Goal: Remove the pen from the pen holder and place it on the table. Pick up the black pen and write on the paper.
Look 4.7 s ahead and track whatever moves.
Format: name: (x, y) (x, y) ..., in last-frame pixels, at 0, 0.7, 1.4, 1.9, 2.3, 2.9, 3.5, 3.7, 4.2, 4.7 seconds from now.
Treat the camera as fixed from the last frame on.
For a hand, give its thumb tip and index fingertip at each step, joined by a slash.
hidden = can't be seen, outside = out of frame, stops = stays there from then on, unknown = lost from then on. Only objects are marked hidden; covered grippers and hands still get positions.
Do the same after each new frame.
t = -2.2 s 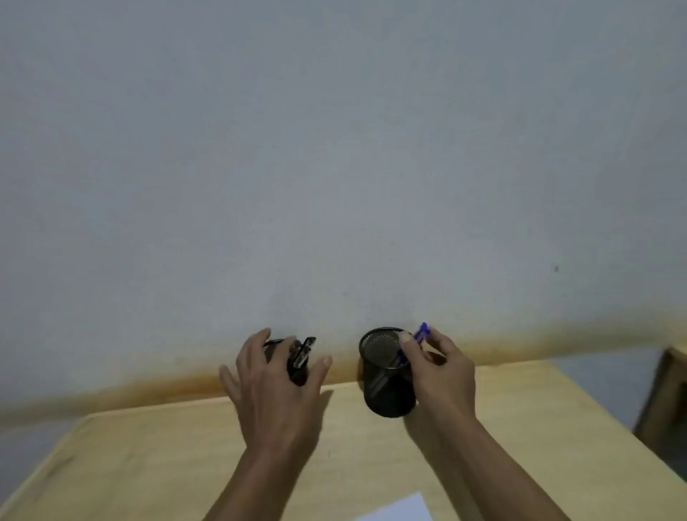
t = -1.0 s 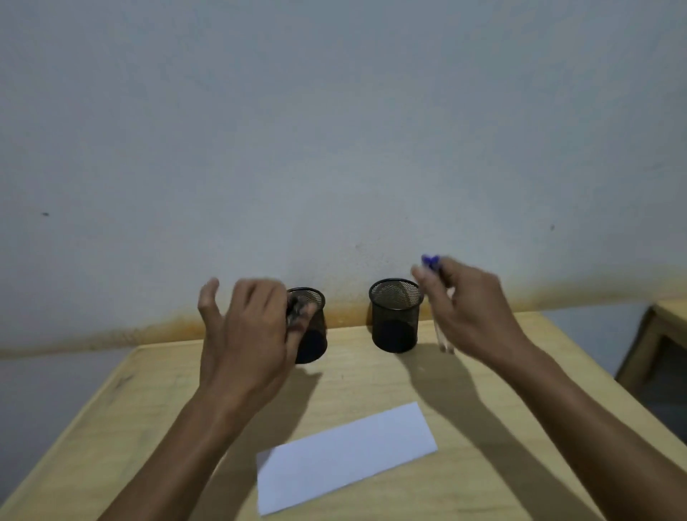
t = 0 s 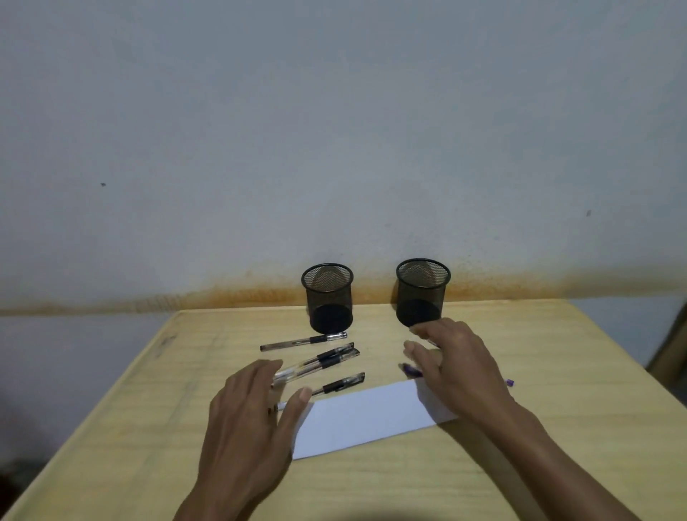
black pen: (322, 391) (300, 386) (412, 369) (399, 391) (501, 325) (434, 358) (348, 385) (348, 383) (340, 387) (337, 388)
clear pen cap with black clip: hidden hidden hidden hidden (221, 421) (246, 391) (238, 396) stops
left hand: (302, 391)/(286, 366) (270, 426)/(252, 409) (370, 419)/(365, 383) (344, 429)/(347, 422) (232, 426)/(223, 438) (242, 394)/(230, 388) (292, 447)/(291, 419) (292, 447)/(293, 417) (293, 452)/(291, 427) (291, 451)/(289, 429)
right hand: (410, 340)/(410, 327) (328, 373)/(322, 374) (385, 367)/(386, 369) (371, 385)/(371, 391) (475, 314)/(472, 320) (417, 349)/(413, 355) (312, 404)/(312, 397) (316, 409)/(315, 401) (306, 412)/(313, 408) (304, 409)/(311, 408)

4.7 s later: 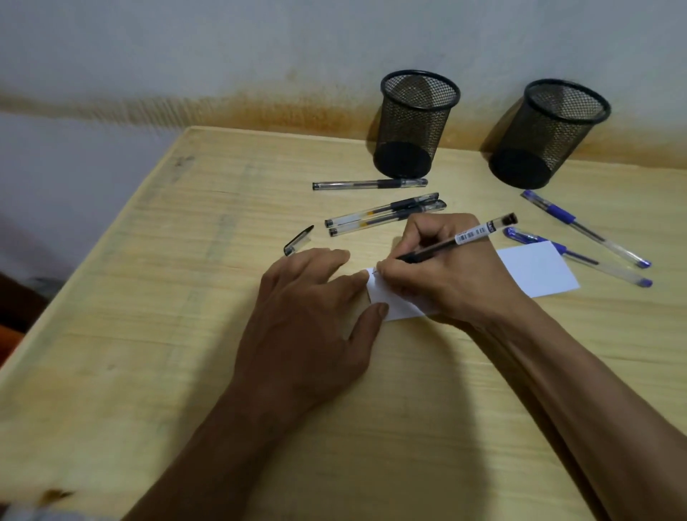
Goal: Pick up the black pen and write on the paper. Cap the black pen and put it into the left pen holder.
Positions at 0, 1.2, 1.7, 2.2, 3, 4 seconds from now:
black pen: (448, 243) (459, 241) (461, 241) (464, 241) outside outside
clear pen cap with black clip: (298, 240) (298, 240) (298, 240) (298, 240) (301, 239) (508, 286)
left hand: (375, 309)/(362, 284) (376, 309)/(363, 284) (377, 308)/(362, 285) (377, 307)/(363, 284) (302, 242)/(290, 246) (482, 298)/(510, 290)
right hand: (384, 265)/(395, 264) (392, 262)/(407, 262) (392, 263)/(409, 265) (396, 259)/(412, 262) (594, 264)/(601, 259) outside/(680, 261)

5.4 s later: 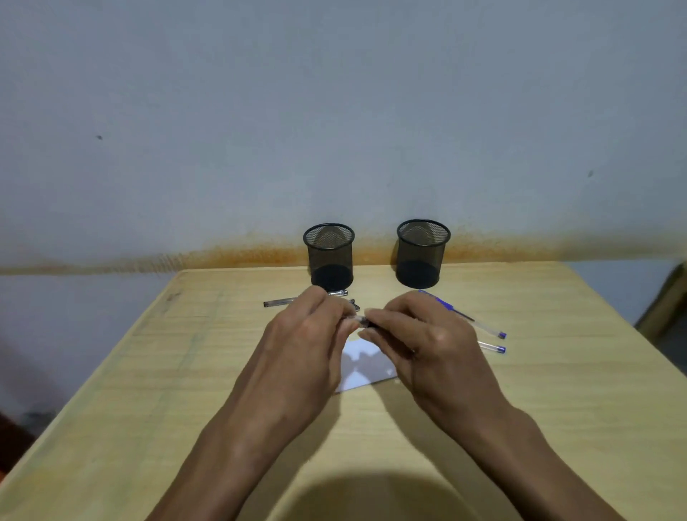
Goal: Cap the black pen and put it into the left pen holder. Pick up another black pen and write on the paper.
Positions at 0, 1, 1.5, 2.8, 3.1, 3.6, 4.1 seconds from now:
black pen: (370, 322) (347, 235) (341, 241) (336, 245) stops
black pen: (319, 322) (319, 322) (319, 322) (306, 326) (322, 263) (431, 252) (430, 291)
clear pen cap with black clip: hidden hidden hidden hidden hidden (317, 310) (270, 350)
left hand: (351, 315)/(353, 318) (334, 243)/(307, 224) (334, 242)/(308, 224) (262, 351)/(247, 345) (278, 326)/(268, 308) (313, 313)/(319, 311) (264, 347)/(267, 362)
right hand: (374, 326)/(373, 311) (349, 217)/(353, 225) (350, 221)/(358, 224) (325, 308)/(322, 303) (329, 279)/(319, 276) (419, 236)/(409, 260) (415, 280)/(405, 300)

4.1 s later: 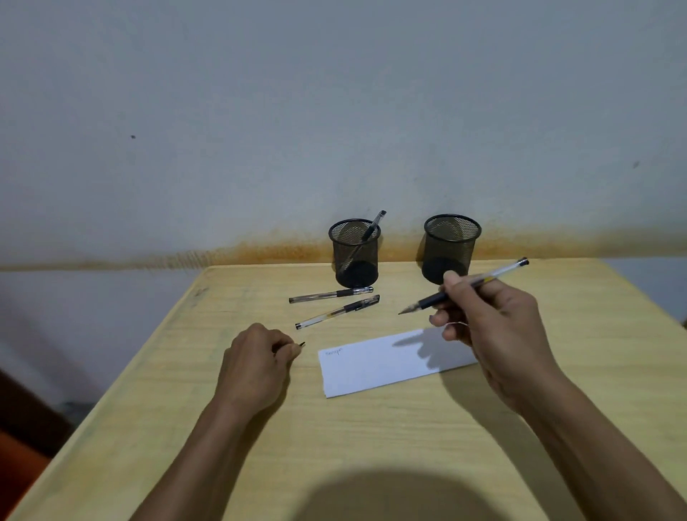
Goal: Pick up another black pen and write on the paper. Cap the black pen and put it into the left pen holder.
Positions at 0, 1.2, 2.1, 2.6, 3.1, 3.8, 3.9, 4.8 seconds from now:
black pen: (464, 287) (399, 330) (400, 331) (401, 331) (403, 329) (406, 328) (406, 328) (474, 336)
left hand: (291, 342)/(294, 357) (344, 382)/(334, 367) (344, 383)/(336, 372) (344, 381)/(336, 371) (344, 382)/(336, 369) (344, 382)/(337, 369) (344, 382)/(337, 369) (294, 352)/(291, 353)
right hand: (449, 275)/(438, 296) (357, 353)/(365, 348) (357, 353)/(367, 349) (358, 351)/(368, 350) (359, 351)/(371, 351) (364, 347)/(375, 348) (363, 347)/(375, 349) (423, 342)/(425, 332)

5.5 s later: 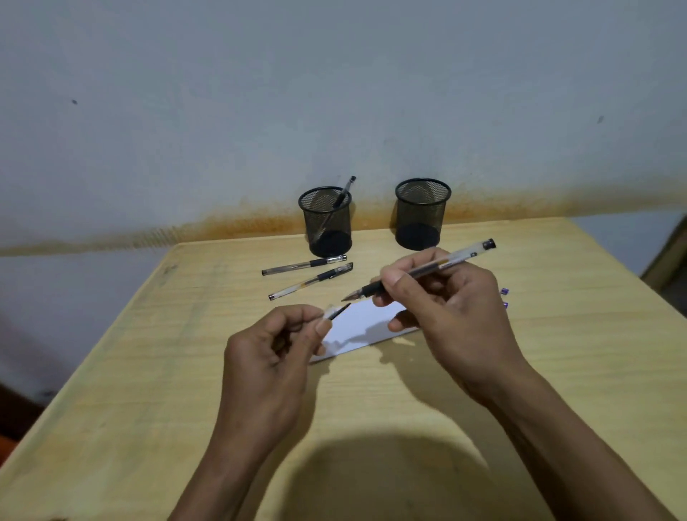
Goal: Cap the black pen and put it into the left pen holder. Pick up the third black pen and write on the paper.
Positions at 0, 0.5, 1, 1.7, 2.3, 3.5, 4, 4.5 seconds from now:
black pen: (419, 272) (410, 283) (393, 313) (359, 271) (345, 191) (332, 206) stops
black pen: (311, 280) (311, 280) (311, 280) (311, 280) (311, 280) (311, 264) (377, 225) (490, 184)
clear pen cap with black clip: (335, 313) (335, 329) hidden hidden hidden hidden hidden hidden
left hand: (323, 323)/(323, 318) (329, 338)/(330, 330) (336, 345)/(336, 347) (335, 284)/(332, 257) (321, 198)/(297, 186) (281, 193)/(272, 190) (333, 261)/(338, 254) (277, 291)/(279, 284)
right hand: (390, 273)/(387, 279) (375, 290)/(381, 298) (364, 314)/(365, 322) (355, 273)/(359, 270) (353, 166)/(358, 178) (314, 256)/(319, 255) (355, 226)/(355, 233) (468, 175)/(461, 193)

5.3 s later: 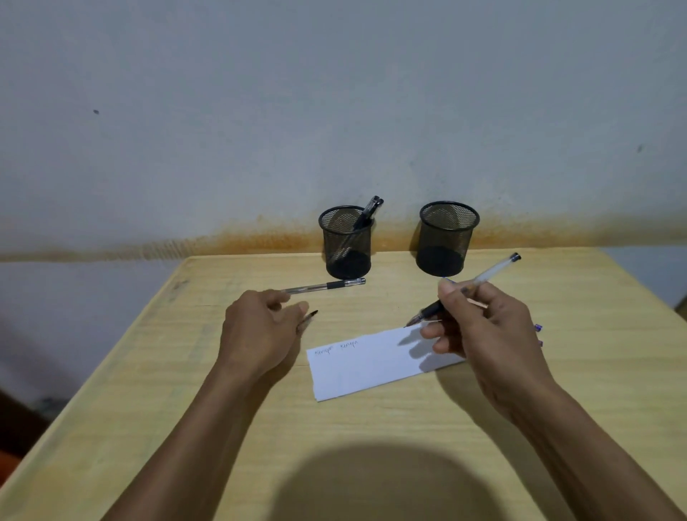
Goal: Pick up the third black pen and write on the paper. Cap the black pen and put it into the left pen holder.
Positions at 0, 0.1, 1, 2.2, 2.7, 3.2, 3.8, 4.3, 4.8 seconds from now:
black pen: (464, 290) (464, 292) (416, 322) (418, 321) (421, 321) (426, 320) (448, 310) (475, 296) (454, 292)
clear pen cap with black clip: (306, 319) (302, 319) (302, 319) (302, 319) (302, 319) (302, 319) (302, 319) (305, 319) (323, 303)
left hand: (303, 302)/(291, 298) (324, 314)/(316, 298) (349, 379)/(342, 363) (347, 378)/(341, 358) (347, 376)/(341, 359) (347, 376)/(341, 358) (344, 369)/(339, 354) (302, 320)/(301, 317) (306, 308)/(322, 310)
right hand: (442, 281)/(436, 301) (441, 284)/(435, 297) (371, 344)/(378, 339) (371, 342)/(380, 343) (374, 341)/(386, 342) (377, 338)/(387, 340) (398, 310)/(407, 312) (424, 284)/(432, 277) (416, 291)/(425, 284)

